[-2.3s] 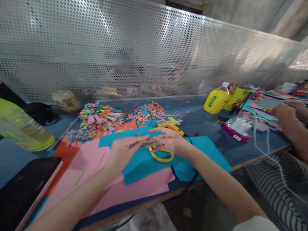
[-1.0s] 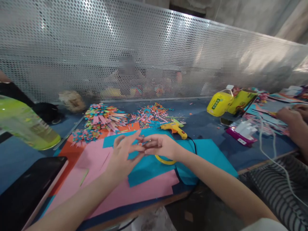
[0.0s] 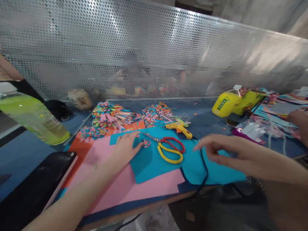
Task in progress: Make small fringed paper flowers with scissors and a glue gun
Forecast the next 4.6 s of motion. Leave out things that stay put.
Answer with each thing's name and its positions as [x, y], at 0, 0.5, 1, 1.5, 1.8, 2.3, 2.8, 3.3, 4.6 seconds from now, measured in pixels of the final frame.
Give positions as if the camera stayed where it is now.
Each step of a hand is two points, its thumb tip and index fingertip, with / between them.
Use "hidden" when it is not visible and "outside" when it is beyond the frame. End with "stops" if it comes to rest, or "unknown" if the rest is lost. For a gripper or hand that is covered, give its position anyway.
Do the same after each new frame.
left hand: [142, 142]/[141, 136] [144, 146]/[142, 135] [144, 146]/[144, 135] [146, 144]/[146, 134] [146, 143]/[145, 134] [148, 141]/[146, 132] [148, 141]/[147, 134] [149, 141]/[148, 134] [149, 141]/[146, 133]
right hand: [211, 159]/[196, 152] [211, 167]/[193, 159] unknown

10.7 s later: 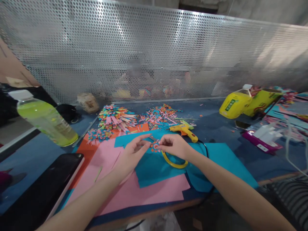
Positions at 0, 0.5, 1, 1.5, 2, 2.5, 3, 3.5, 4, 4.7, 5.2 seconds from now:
small pink, blue and orange paper flower: [156, 146] [156, 147] [156, 152] [153, 147] [155, 147] [155, 152] [155, 155] [155, 156] [155, 156] [155, 153] [155, 154]
left hand: [150, 143]/[151, 135] [152, 145]/[150, 136] [153, 148]/[153, 139] [151, 144]/[150, 137] [152, 145]/[151, 138] [153, 147]/[152, 138] [154, 148]/[153, 138] [156, 149]/[153, 139] [155, 148]/[153, 138] [152, 145]/[153, 138] [153, 145]/[153, 138]
right hand: [156, 149]/[161, 148] [156, 150]/[160, 149] [157, 155]/[159, 153] [158, 149]/[158, 148] [160, 146]/[161, 148] [161, 151]/[161, 152] [161, 154]/[159, 155] [162, 156]/[159, 156] [162, 156]/[160, 157] [161, 153]/[160, 153] [161, 153]/[160, 153]

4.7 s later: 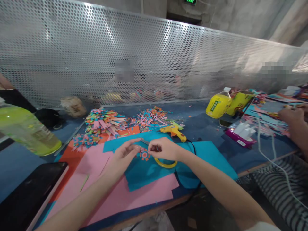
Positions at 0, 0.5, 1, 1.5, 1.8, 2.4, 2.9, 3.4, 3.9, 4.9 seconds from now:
small pink, blue and orange paper flower: [144, 155] [145, 155] [145, 155] [145, 152] [144, 153] [149, 136] [141, 162] stops
left hand: [142, 147]/[143, 140] [142, 147]/[142, 140] [145, 151]/[144, 140] [144, 152]/[142, 139] [144, 152]/[142, 140] [135, 143]/[132, 133] [130, 143]/[129, 137] [129, 150]/[132, 139] [130, 147]/[129, 138] [144, 142]/[145, 139]
right hand: [151, 154]/[150, 155] [151, 154]/[150, 154] [151, 154]/[150, 155] [150, 153]/[150, 154] [150, 152]/[149, 154] [154, 139]/[154, 141] [151, 150]/[149, 147] [150, 155]/[144, 150] [145, 161]/[139, 151] [153, 142]/[147, 140]

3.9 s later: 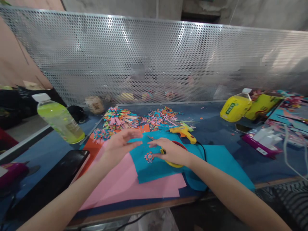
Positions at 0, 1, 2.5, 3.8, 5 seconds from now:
left hand: [141, 143]/[141, 134] [154, 139]/[155, 136] [155, 149]/[157, 137] [156, 149]/[158, 144] [156, 155]/[161, 144]
right hand: [154, 158]/[148, 147] [163, 140]/[157, 137] [161, 149]/[154, 146] [161, 149]/[156, 142] unknown

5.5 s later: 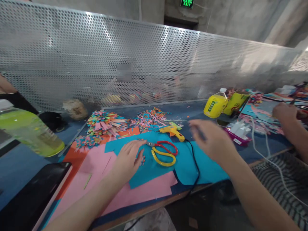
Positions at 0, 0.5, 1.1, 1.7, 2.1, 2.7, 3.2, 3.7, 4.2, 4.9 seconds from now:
small pink, blue and orange paper flower: [142, 160] [142, 160] [138, 158] [140, 152] [141, 152] [139, 147] [143, 145] [143, 148] [140, 150] [141, 152]
left hand: [142, 151]/[147, 142] [136, 161]/[142, 147] [134, 167]/[141, 144] [139, 153]/[136, 140] [139, 152]/[136, 140] [137, 148]/[133, 139] [140, 148]/[137, 139] [141, 151]/[137, 139] [139, 151]/[136, 141] [128, 150]/[127, 138]
right hand: [198, 134]/[193, 127] [149, 159]/[145, 154] [144, 157]/[143, 157] [144, 152]/[140, 147] [143, 152]/[141, 148] [146, 147]/[145, 143] [144, 149]/[144, 142] [145, 150]/[146, 143] [144, 151]/[145, 146] [147, 153]/[143, 148]

